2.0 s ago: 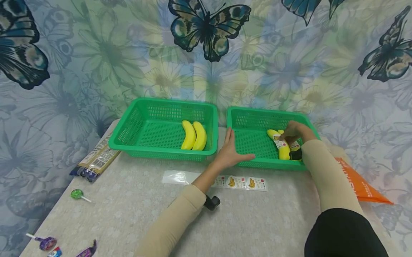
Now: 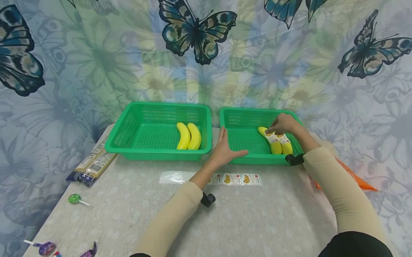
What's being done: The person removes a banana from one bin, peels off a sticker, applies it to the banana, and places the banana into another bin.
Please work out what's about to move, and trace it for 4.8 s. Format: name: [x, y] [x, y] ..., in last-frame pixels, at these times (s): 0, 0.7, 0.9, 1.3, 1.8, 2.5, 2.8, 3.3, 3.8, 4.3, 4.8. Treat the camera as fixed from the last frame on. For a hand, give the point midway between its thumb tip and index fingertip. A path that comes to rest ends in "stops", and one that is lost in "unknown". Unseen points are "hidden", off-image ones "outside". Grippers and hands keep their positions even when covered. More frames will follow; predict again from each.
left hand: [230, 138] [230, 147] [215, 147] [160, 136] [116, 131] [116, 135] [116, 135] unknown
right hand: [263, 132] [256, 135] [252, 138] [250, 141] [249, 146] [240, 150] [231, 149] [206, 140] [184, 129] [178, 122] [176, 123]

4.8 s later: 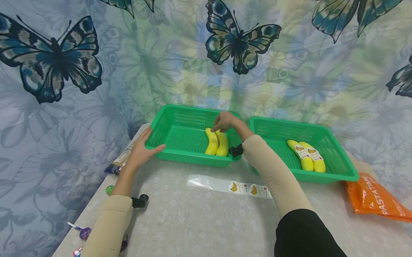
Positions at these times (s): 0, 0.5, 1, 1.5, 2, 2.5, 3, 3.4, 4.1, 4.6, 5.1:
yellow banana: [213, 141] [213, 141] [213, 141] [211, 143] [212, 142] [214, 136] [222, 132] [237, 133] [252, 196] [250, 222] [251, 225]
right hand: [208, 128] [207, 134] [204, 136] [205, 139] [205, 138] [209, 132] [216, 126] [230, 128] [243, 180] [242, 207] [243, 213]

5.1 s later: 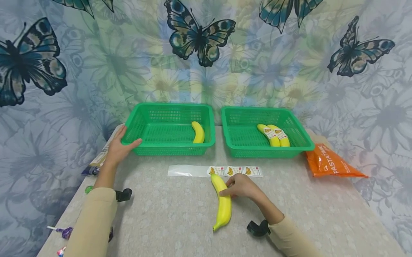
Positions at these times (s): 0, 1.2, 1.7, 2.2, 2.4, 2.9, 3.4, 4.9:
left hand: [128, 131] [125, 132] [169, 151] [201, 169] [203, 173] [202, 178] [201, 179] unknown
right hand: [217, 193] [217, 192] [219, 192] [219, 192] [219, 192] [218, 192] [218, 193] [213, 168]

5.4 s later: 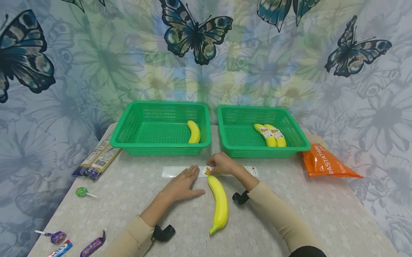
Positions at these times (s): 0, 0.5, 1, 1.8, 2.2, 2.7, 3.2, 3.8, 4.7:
white sticker with banana picture: [209, 171] [210, 171] [210, 172] [215, 171] [220, 170] [223, 171] [226, 175] [222, 189] [220, 196]
right hand: [203, 169] [204, 170] [203, 167] [210, 166] [214, 164] [218, 166] [222, 170] [221, 184] [217, 191]

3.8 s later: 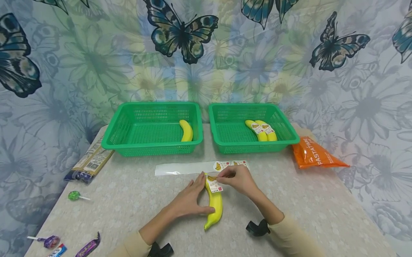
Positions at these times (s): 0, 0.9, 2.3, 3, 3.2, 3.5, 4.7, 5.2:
white sticker with banana picture: [214, 184] [213, 191] stops
left hand: [205, 191] [204, 182] [207, 183] [208, 184] [207, 184] [205, 183] [202, 177] [201, 178]
right hand: [213, 179] [210, 187] stops

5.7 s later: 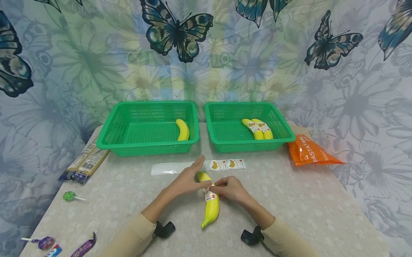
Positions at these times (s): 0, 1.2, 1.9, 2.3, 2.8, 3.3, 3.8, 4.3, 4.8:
yellow banana: [212, 200] [211, 201] [213, 200] [222, 194] [239, 178] [243, 154] [245, 130] [245, 119] [244, 122]
white sticker with banana picture: [209, 193] [209, 193] [210, 193] [219, 186] [235, 171] [238, 147] [241, 124] [242, 115] [241, 118]
left hand: [203, 168] [213, 128] [214, 129] unknown
right hand: [206, 188] [206, 191] [208, 190] [216, 185] [232, 169] [236, 145] [238, 123] [238, 114] [237, 117]

